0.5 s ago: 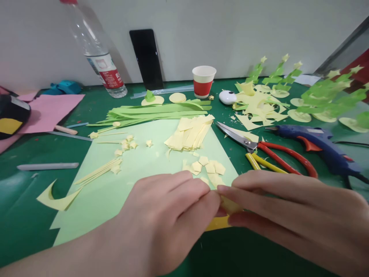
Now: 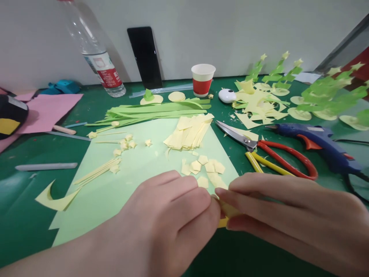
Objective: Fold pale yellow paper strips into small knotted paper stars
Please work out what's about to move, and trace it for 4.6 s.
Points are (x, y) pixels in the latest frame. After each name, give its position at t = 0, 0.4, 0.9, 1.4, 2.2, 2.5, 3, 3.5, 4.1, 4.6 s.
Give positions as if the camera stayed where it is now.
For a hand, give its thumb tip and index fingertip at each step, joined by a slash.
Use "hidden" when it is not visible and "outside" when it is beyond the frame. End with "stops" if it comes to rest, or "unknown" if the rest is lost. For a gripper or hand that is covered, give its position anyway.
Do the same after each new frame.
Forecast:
pale yellow folded paper star: (228, 209) (233, 218) (232, 208) (234, 206) (232, 198) (230, 203) (228, 206) (224, 211) (227, 209) (232, 210)
left hand: (212, 195)/(196, 229) (216, 224)/(220, 232) (214, 202)/(209, 232) (215, 198)/(213, 229) (216, 197)/(226, 206) (212, 194)/(222, 211) (214, 196)/(216, 222) (216, 200)/(206, 231) (214, 199)/(212, 227) (214, 197)/(212, 228)
right hand: (226, 209)/(240, 241) (245, 222)/(236, 243) (237, 216)/(222, 217) (226, 198)/(250, 242) (234, 201)/(238, 227) (236, 204)/(231, 224) (227, 208)/(234, 234) (229, 213)/(217, 210) (232, 220)/(218, 205) (226, 228)/(220, 213)

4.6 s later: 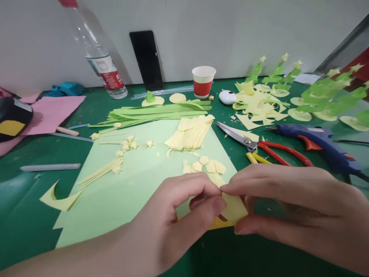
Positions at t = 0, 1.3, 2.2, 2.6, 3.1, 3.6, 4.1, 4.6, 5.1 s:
pale yellow folded paper star: (234, 209) (236, 210) (247, 220) (242, 214) (236, 221) (243, 226) (237, 210) (235, 220) (240, 215)
left hand: (215, 196)/(214, 226) (212, 199)/(211, 231) (230, 209)/(223, 220) (241, 212)/(218, 224) (226, 220)/(212, 239) (234, 217)/(220, 234) (231, 206)/(216, 218) (215, 216)/(211, 238) (221, 207)/(219, 217)
right hand: (228, 226)/(221, 211) (258, 228)/(230, 217) (250, 250)/(237, 223) unknown

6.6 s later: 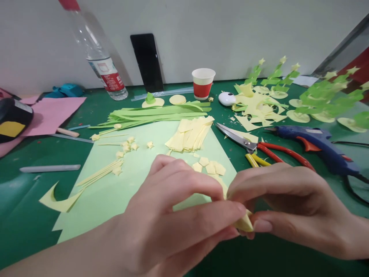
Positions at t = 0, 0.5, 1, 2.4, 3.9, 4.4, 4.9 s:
pale yellow folded paper star: (244, 222) (243, 224) (234, 221) (235, 238) (243, 228) (232, 199) (236, 224)
left hand: (232, 215)/(245, 213) (234, 208)/(240, 225) (227, 227)/(215, 255) (199, 223)/(205, 244) (235, 220)/(230, 238) (226, 202)/(222, 226) (231, 219)/(219, 253)
right hand: (235, 229)/(231, 235) (233, 229)/(226, 237) (232, 229)/(222, 233) (245, 250)/(220, 230) (247, 221)/(246, 236) (245, 198)/(244, 215) (247, 226)/(243, 248)

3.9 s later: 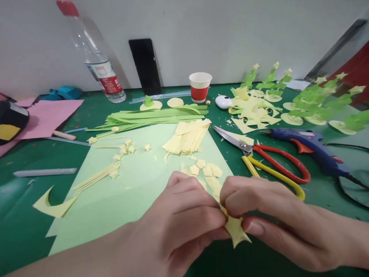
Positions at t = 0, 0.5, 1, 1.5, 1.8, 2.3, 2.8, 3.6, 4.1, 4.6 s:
pale yellow folded paper star: (236, 230) (228, 202) (232, 228) (241, 218) (231, 205) (241, 226) (235, 216) (231, 225) (137, 158) hidden
left hand: (228, 222)/(225, 240) (221, 204)/(217, 228) (225, 222)/(214, 255) (233, 212)/(230, 237) (223, 208)/(209, 212) (231, 234)/(217, 236) (226, 223)/(210, 229) (218, 215)/(203, 241) (134, 158)/(124, 169) (151, 143)/(147, 154)
right hand: (238, 223)/(239, 238) (239, 200)/(238, 217) (240, 228)/(237, 250) (238, 197)/(255, 230) (216, 192)/(248, 213) (217, 215)/(247, 227) (243, 219)/(256, 240) (233, 216)/(250, 250) (223, 171)/(232, 187) (200, 171)/(193, 169)

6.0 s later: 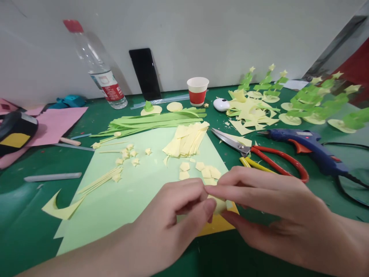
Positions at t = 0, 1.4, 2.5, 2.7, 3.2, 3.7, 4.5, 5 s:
pale yellow folded paper pentagon: (217, 204) (223, 203) (223, 205) (223, 213) (220, 213) (220, 196) (224, 207) (227, 217)
left hand: (209, 193)/(207, 227) (215, 200)/(206, 214) (213, 203)/(206, 241) (216, 207)/(196, 243) (218, 206)/(198, 248) (218, 204)/(207, 218) (206, 198)/(193, 220) (204, 213)/(202, 230)
right hand: (229, 205)/(204, 216) (222, 213)/(203, 204) (220, 214)/(211, 209) (225, 221)/(209, 220) (221, 217)/(200, 221) (223, 203)/(215, 200) (226, 211)/(212, 206) (218, 224)/(209, 220)

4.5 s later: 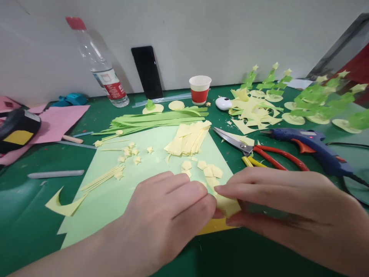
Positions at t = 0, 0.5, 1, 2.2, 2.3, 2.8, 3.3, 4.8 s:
pale yellow folded paper pentagon: (228, 205) (230, 216) (227, 229) (226, 207) (227, 210) (228, 236) (228, 209) (223, 228)
left hand: (211, 196)/(197, 219) (208, 212)/(205, 228) (221, 237)/(206, 246) (218, 215)/(196, 227) (216, 218)/(195, 236) (213, 234)/(188, 255) (223, 215)/(203, 228) (207, 221)/(189, 249)
right hand: (230, 209)/(216, 204) (222, 223)/(213, 218) (225, 236)/(206, 235) unknown

